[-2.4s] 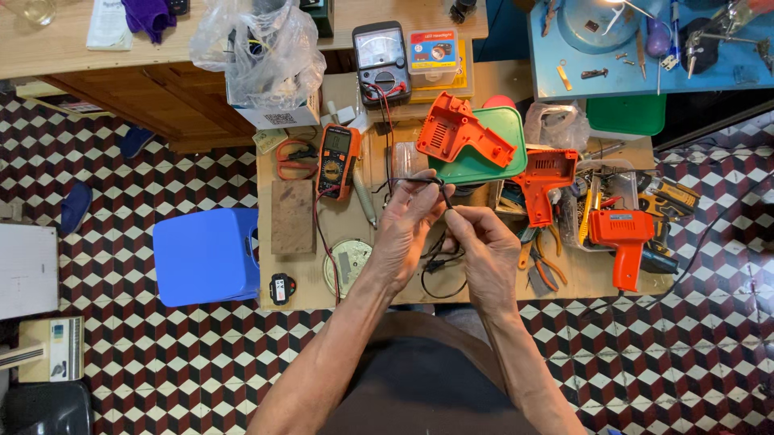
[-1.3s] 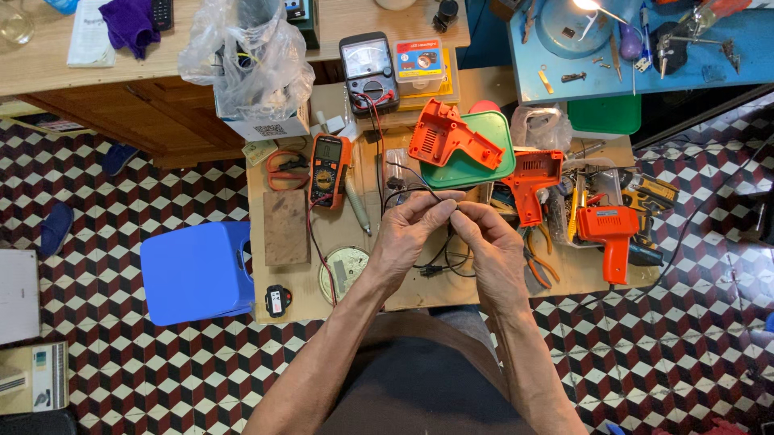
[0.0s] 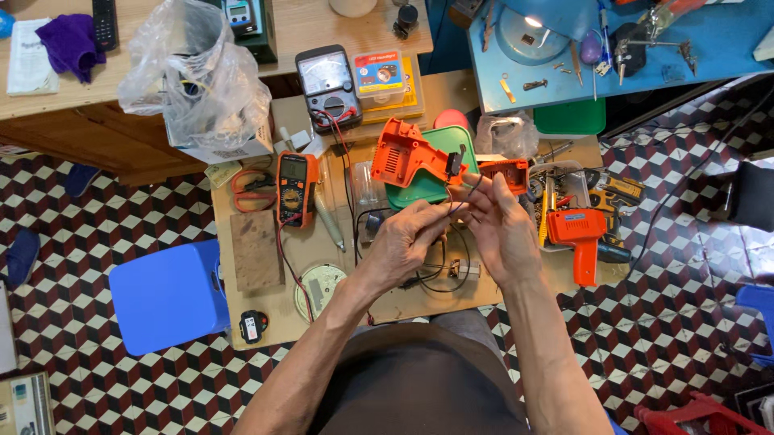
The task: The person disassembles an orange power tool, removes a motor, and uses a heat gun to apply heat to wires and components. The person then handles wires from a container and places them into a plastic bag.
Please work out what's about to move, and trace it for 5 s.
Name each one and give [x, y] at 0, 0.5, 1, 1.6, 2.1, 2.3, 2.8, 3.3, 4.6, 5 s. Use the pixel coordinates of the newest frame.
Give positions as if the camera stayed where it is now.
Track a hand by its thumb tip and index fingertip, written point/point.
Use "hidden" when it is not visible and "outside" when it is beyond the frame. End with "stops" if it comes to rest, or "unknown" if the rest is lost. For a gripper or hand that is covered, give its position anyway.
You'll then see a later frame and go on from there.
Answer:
left hand: [444, 225]/[458, 203] [446, 185]/[441, 173] [425, 167]/[431, 171] [430, 166]/[437, 168] [429, 168]/[435, 168] [435, 170]/[437, 166] [444, 166]/[442, 165] [443, 163]/[439, 161] [447, 162]/[447, 165] [452, 166]/[449, 167]
right hand: [503, 179]/[467, 177] [476, 154]/[471, 151] [464, 149]/[459, 152] [461, 150]/[453, 150] [461, 152]/[456, 150] [462, 152]/[456, 150] [467, 146]/[459, 147] [467, 150]/[457, 148] [472, 146]/[455, 149] [468, 151]/[455, 144]

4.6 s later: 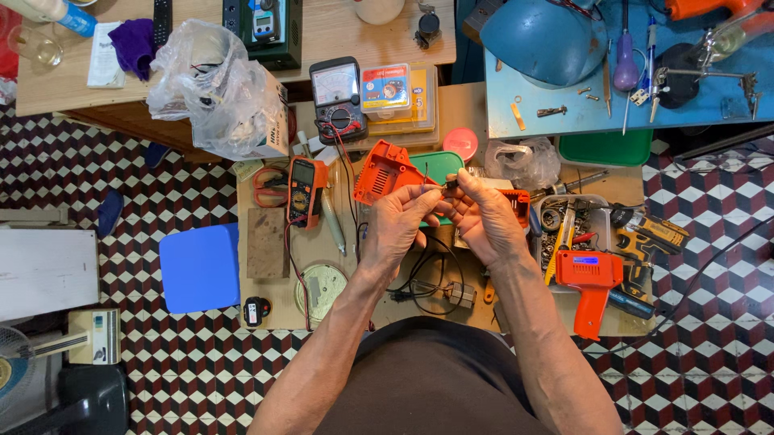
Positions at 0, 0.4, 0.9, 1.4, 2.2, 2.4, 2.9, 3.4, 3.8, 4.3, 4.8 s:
black power cord with small switch: [450, 185] [449, 187] [448, 187] [447, 186] [450, 188] [449, 188] [444, 192] [421, 192] [416, 195] [415, 204] [425, 202]
left hand: [434, 193]/[439, 193] [439, 199]/[440, 195] [436, 202]/[438, 196] [435, 203]/[437, 199] [437, 203]/[441, 198] [434, 202]/[439, 200] [428, 206]/[432, 202] [406, 223]/[408, 216] [413, 230]/[414, 220] [414, 221]/[418, 215] [418, 216]/[428, 213]
right hand: [468, 176]/[453, 174] [464, 180]/[454, 169] [464, 184]/[455, 168] [463, 183]/[459, 174] [465, 180]/[461, 180] [466, 181]/[459, 180] [457, 182]/[455, 177] [433, 182]/[433, 172] [425, 197]/[423, 199] [443, 195]/[440, 195] [449, 196]/[445, 194]

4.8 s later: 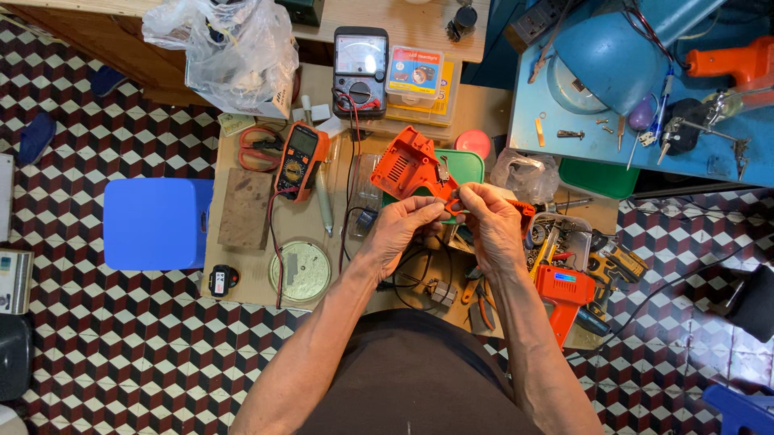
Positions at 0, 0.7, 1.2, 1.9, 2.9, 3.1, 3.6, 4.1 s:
black power cord with small switch: [444, 193] [450, 190] [434, 183] stops
clear plastic bag of parts: [227, 48] [227, 48] [227, 48] [227, 48] [196, 47] [201, 40] [222, 42] [220, 46]
left hand: [436, 206]/[442, 204] [445, 204]/[447, 205] [435, 210]/[422, 191] [307, 202]/[337, 192] [176, 45]/[169, 23] [179, 50]/[155, 12] [219, 74]/[215, 22] [211, 119]/[223, 107]
right hand: [469, 192]/[463, 189] [475, 195]/[465, 190] [503, 201]/[496, 189] [351, 237]/[341, 187] [189, 82]/[220, 96] [218, 68]/[245, 83] [241, 64]/outside [236, 38]/[233, 34]

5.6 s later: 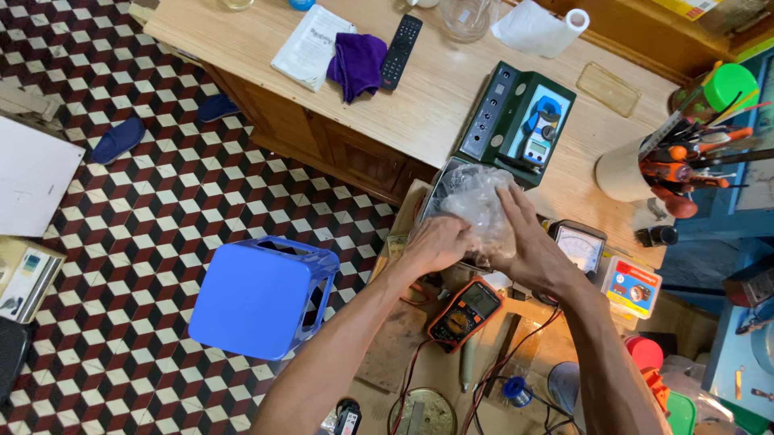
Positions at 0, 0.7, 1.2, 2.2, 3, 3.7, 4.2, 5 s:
clear plastic bag of parts: [474, 208] [473, 209] [487, 220] [425, 124] [532, 109] stops
white and green cardboard box: [457, 215] [470, 216] [475, 227] [417, 134] [621, 206] stops
round tin of wire scraps: hidden hidden hidden [438, 214] [438, 214] [427, 200] [535, 266] [750, 419]
left hand: [468, 239]/[465, 229] [401, 247]/[403, 238] [460, 253]/[425, 231] [372, 163]/[371, 124] [415, 197]/[415, 195] [406, 207]/[401, 203] [498, 272]/[500, 260] [721, 412]/[716, 376]
right hand: [483, 255]/[497, 187] [494, 239]/[485, 230] [504, 242]/[518, 237] [450, 159]/[446, 158] [494, 220]/[509, 208] [452, 355]/[452, 341] outside/[528, 421] outside

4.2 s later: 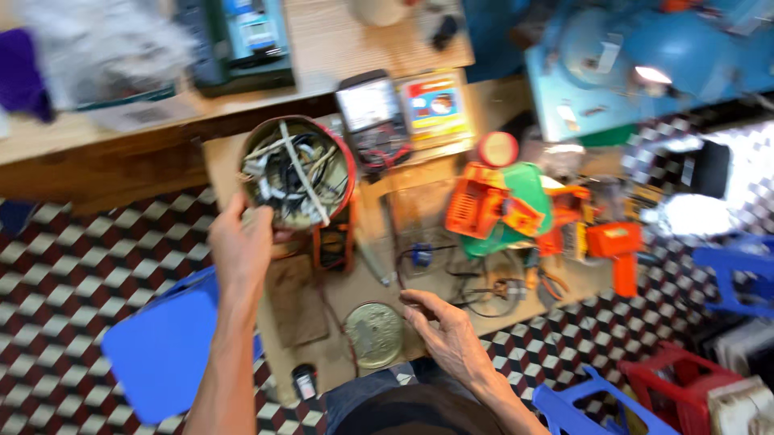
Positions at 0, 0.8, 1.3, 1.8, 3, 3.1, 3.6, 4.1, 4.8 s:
round tin of wire scraps: [298, 172] [570, 139] [570, 137] [565, 135] [582, 142] [580, 142] [581, 145] stops
black wire piece: hidden [562, 135] [562, 135] [562, 135] hidden hidden [615, 139] [620, 138] [588, 130]
white wire piece: [302, 172] [302, 172] [302, 172] [302, 172] [302, 172] [302, 172] [302, 172] [302, 172] [411, 158]
left hand: [266, 207]/[269, 192] [539, 157]/[521, 129] [534, 166]/[512, 131] [533, 164]/[504, 135] [555, 177]/[530, 141] [553, 175]/[530, 138] [557, 174]/[532, 139] [564, 174]/[540, 137] [562, 178]/[540, 144]
right hand: [411, 313]/[406, 296] [666, 153]/[616, 149] [634, 142]/[624, 131] [632, 130]/[624, 121] [563, 150]/[566, 138] [575, 154]/[579, 144] [616, 166]/[624, 161] [619, 172]/[629, 163] [579, 138]/[578, 139]

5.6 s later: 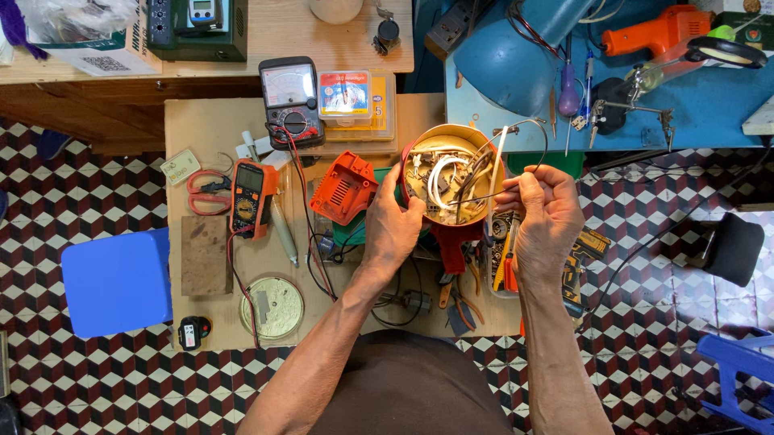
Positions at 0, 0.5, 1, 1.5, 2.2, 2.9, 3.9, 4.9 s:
black wire piece: [514, 151] [508, 151] [458, 180] [449, 183] [449, 183] hidden [541, 158] [546, 274]
white wire piece: [496, 175] [484, 179] [476, 155] [454, 166] [497, 162] [456, 174] stops
left hand: [416, 196]/[398, 162] [417, 198]/[399, 163] [420, 201]/[405, 165] [419, 202]/[405, 166] [419, 202]/[403, 168] [423, 205]/[410, 163] [421, 199]/[401, 166] [417, 211]/[406, 177]
right hand: [527, 179]/[526, 171] [522, 180]/[521, 171] [475, 184]/[468, 176] [503, 172]/[494, 161] [496, 178]/[491, 177] [423, 173]/[425, 155] [592, 150]/[573, 155] [590, 205]/[560, 226]

